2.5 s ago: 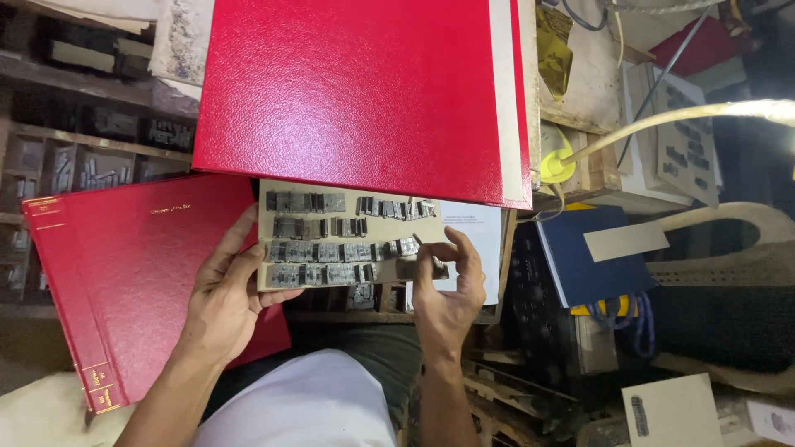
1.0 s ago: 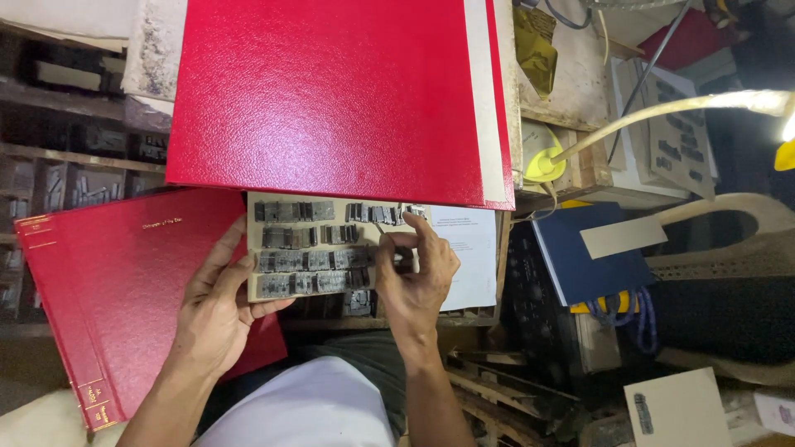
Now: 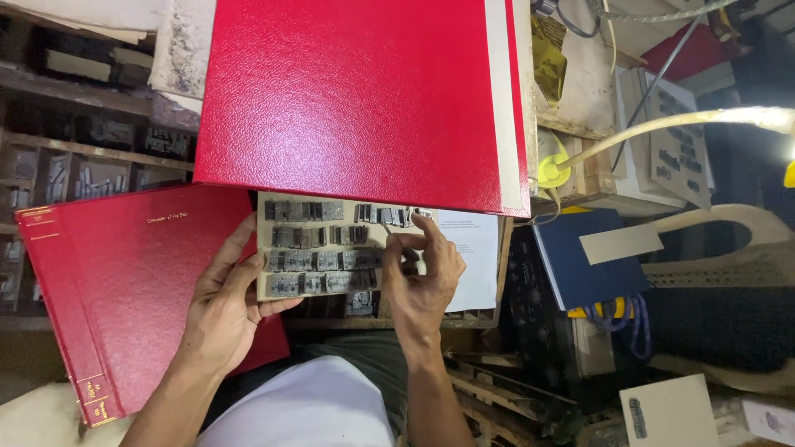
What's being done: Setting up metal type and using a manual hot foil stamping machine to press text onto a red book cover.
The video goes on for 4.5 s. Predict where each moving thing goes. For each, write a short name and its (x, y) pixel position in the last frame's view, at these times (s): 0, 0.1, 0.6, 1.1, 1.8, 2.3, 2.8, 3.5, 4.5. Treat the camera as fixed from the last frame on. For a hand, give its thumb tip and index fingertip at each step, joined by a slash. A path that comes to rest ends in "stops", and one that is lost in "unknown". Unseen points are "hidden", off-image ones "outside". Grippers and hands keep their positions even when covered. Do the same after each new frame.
cardboard tray with rows of metal type: (347, 247) (347, 247) (347, 249) (347, 249) (347, 249) (347, 248) (349, 247) (349, 234) (356, 204)
left hand: (259, 258)/(254, 215) (259, 258)/(253, 216) (258, 258)/(254, 216) (259, 258)/(253, 216) (258, 258)/(255, 216) (259, 258)/(255, 215) (259, 258)/(256, 216) (254, 234)/(254, 195) (258, 184)/(264, 170)
right hand: (390, 244)/(412, 219) (386, 244)/(409, 217) (384, 229)/(404, 208) (378, 232)/(395, 210) (379, 228)/(394, 220) (384, 226)/(385, 206) (388, 224)/(385, 200) (449, 275)/(429, 253) (449, 224)/(438, 204)

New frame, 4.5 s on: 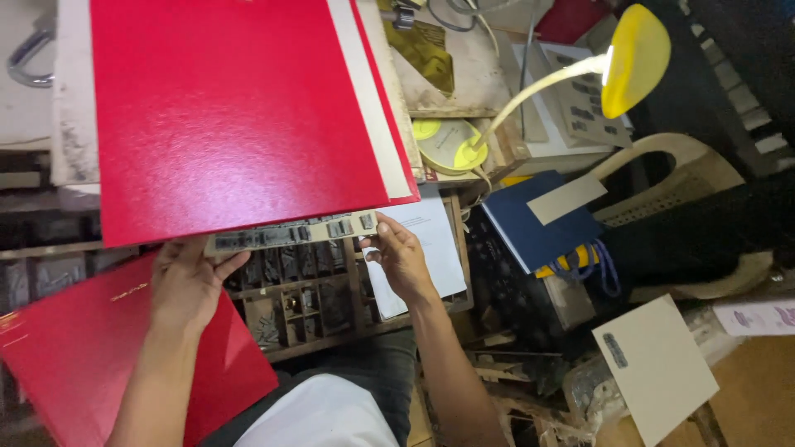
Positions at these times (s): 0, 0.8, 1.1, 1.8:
right hand: (379, 226)/(368, 211) (372, 213)/(368, 213) (374, 210)/(366, 204) (373, 207)/(367, 198)

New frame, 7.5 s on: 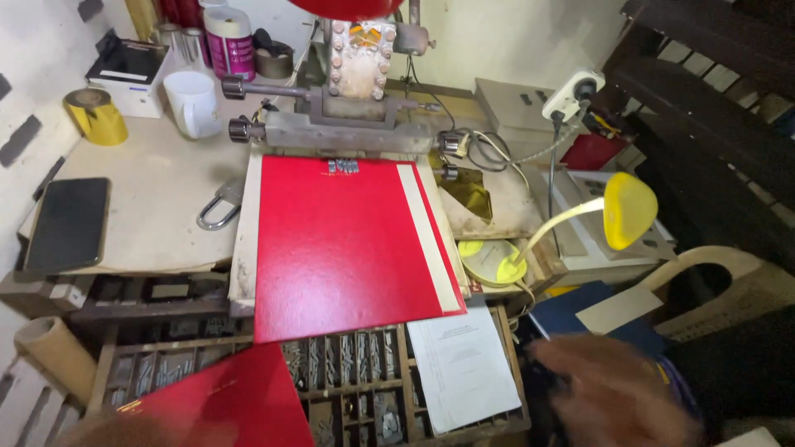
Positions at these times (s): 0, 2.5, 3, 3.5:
red book cover with cream strip: (352, 238) (344, 311) (438, 355) outside
short line of metal type: (343, 166) (342, 205) hidden hidden
right hand: (569, 407)/(562, 365) (320, 203)/(350, 197) (441, 259)/(450, 235) (716, 419)/(728, 417)

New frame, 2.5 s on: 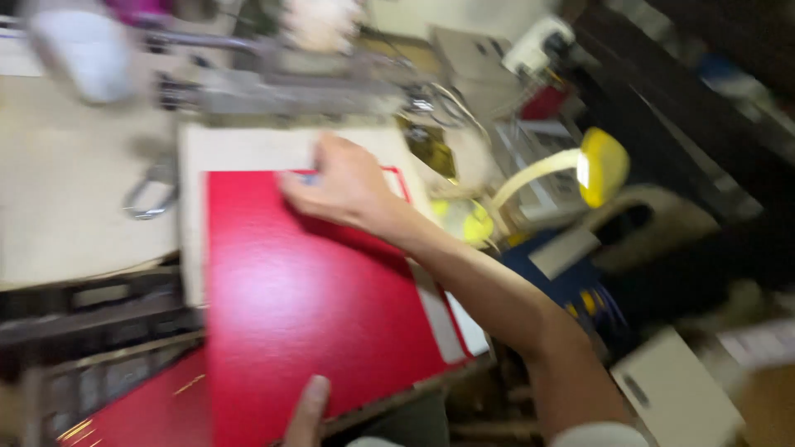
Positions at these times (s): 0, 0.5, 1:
red book cover with cream strip: (325, 298) (427, 327) (620, 388)
right hand: (283, 180)/(314, 168) (422, 230)/(428, 203) (655, 341)/(661, 335)

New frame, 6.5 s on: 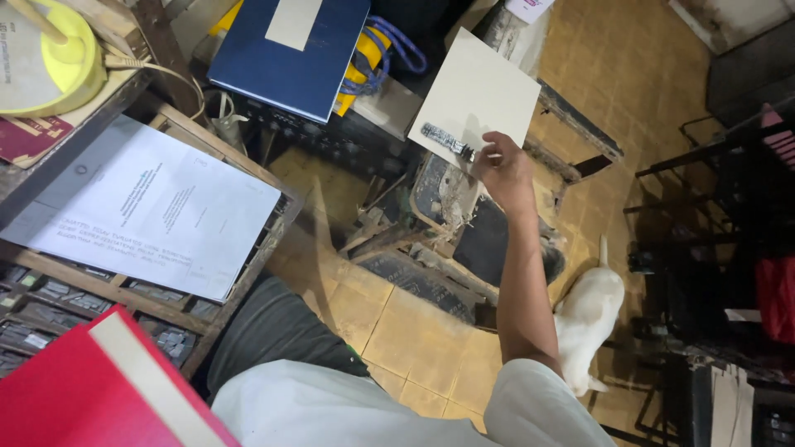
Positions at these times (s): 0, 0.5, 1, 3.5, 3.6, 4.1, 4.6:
short line of metal type: (461, 149) (471, 150) hidden (435, 168) stops

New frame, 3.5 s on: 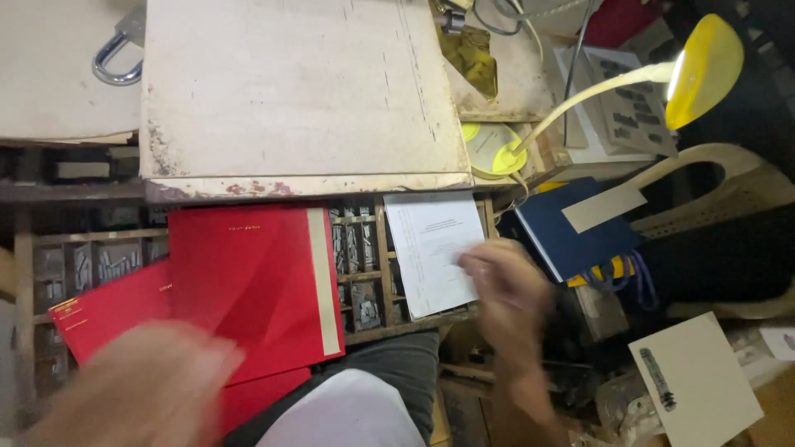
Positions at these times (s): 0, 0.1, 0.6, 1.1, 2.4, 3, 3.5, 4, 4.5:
right hand: (487, 261)/(489, 253) (411, 245)/(407, 239) (387, 202)/(382, 201) (383, 206)/(373, 201) outside outside unknown

